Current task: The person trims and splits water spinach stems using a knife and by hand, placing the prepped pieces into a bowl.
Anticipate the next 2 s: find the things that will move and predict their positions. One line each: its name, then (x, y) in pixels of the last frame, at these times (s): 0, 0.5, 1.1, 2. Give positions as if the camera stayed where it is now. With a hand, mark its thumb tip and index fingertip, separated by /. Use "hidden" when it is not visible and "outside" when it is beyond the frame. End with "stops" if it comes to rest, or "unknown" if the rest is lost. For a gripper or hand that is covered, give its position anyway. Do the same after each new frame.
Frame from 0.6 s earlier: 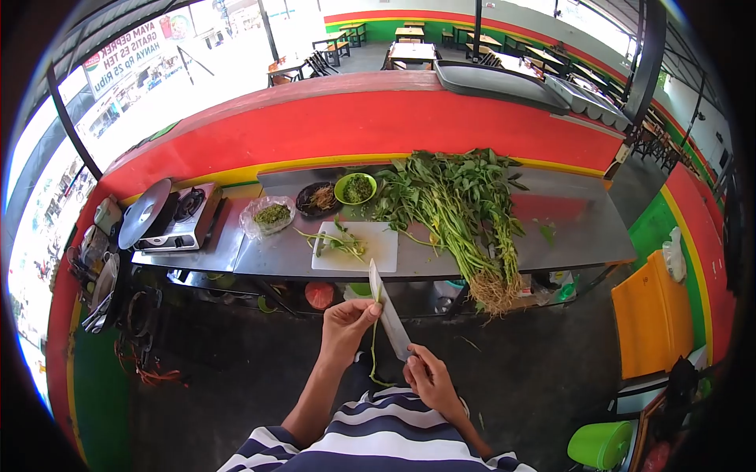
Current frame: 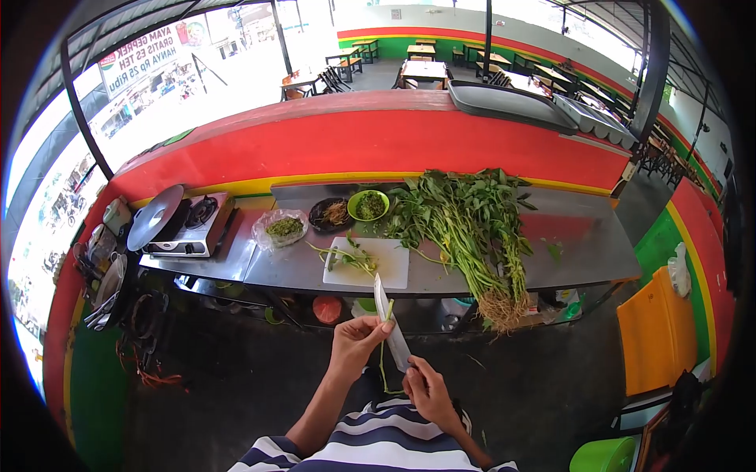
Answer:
large kitchen knife: (395, 335) (382, 332) (372, 316) (382, 324)
single water spinach stem: (383, 347) (365, 349) (362, 335) (371, 342)
left hand: (388, 324)/(389, 325) (369, 332)/(374, 323) (366, 323)/(364, 316) (376, 334)/(379, 333)
right hand: (408, 372)/(404, 363) (397, 366)/(389, 359) (385, 348)/(379, 341) (395, 357)/(389, 350)

